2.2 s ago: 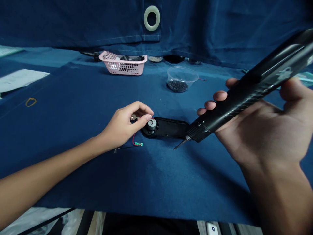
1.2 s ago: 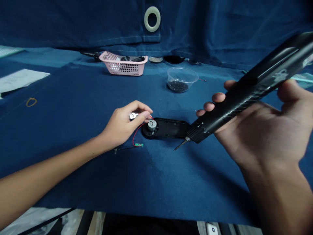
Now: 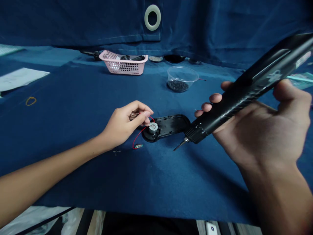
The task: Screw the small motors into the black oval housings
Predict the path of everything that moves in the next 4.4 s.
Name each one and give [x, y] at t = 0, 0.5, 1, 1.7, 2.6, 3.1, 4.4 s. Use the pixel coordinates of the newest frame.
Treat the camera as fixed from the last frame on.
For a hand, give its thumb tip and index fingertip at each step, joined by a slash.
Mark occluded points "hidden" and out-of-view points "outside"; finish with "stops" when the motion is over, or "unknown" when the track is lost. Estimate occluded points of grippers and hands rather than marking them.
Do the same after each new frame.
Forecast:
black electric screwdriver: [246, 91] [246, 91] [245, 91] [245, 91] [244, 92] [242, 92] [240, 93]
small silver motor with wires: [153, 128] [153, 128] [153, 128] [153, 128] [153, 133] [157, 137] [160, 138]
left hand: [150, 113]/[151, 114] [150, 113]/[151, 114] [150, 114]/[151, 114] [151, 116]/[149, 103] [150, 124]/[153, 127] [156, 127]/[154, 132] [148, 118]/[152, 119]
right hand: [287, 78]/[229, 85] [286, 78]/[231, 86] [284, 79]/[229, 86] [283, 79]/[230, 86] [281, 79]/[228, 87] [275, 81]/[229, 88] [275, 80]/[226, 89]

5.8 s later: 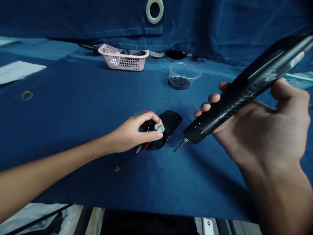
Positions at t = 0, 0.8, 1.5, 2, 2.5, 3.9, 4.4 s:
left hand: [163, 133]/[161, 128] [164, 132]/[162, 127] [161, 135]/[165, 127] [157, 133]/[163, 125] [159, 132]/[158, 121] [156, 124]/[157, 121] [156, 124]/[157, 121]
right hand: [283, 77]/[231, 86] [278, 77]/[228, 87] [280, 77]/[230, 88] [278, 77]/[229, 86] [278, 78]/[228, 87] stops

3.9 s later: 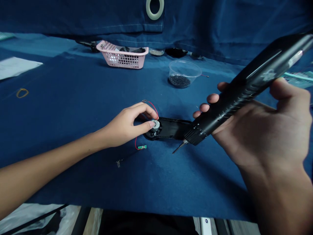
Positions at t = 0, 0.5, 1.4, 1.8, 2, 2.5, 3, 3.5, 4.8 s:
left hand: [155, 123]/[156, 120] [155, 124]/[156, 120] [155, 129]/[157, 121] [157, 127]/[157, 121] [157, 126]/[157, 122] [157, 126]/[157, 122] [155, 132]/[157, 123] [154, 130]/[157, 123] [157, 125]/[156, 118]

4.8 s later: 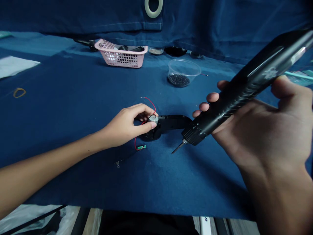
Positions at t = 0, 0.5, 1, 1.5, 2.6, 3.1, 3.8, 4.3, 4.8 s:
black electric screwdriver: [244, 88] [243, 89] [244, 89] [243, 89] [244, 89] [259, 99] [261, 111] stops
black oval housing: [166, 125] [166, 125] [165, 124] [160, 119] [157, 96] [165, 129] [174, 145] stops
small silver motor with wires: [153, 119] [153, 119] [152, 117] [146, 111] hidden [156, 126] [162, 137] stops
left hand: [157, 124]/[156, 118] [156, 124]/[156, 118] [155, 122]/[156, 116] [145, 116]/[151, 108] [143, 105]/[147, 111] [158, 131]/[159, 121] [163, 145]/[165, 133] stops
right hand: [282, 75]/[229, 84] [282, 76]/[225, 84] [280, 75]/[229, 85] [280, 74]/[229, 84] [283, 75]/[226, 85] outside/[260, 72] unknown

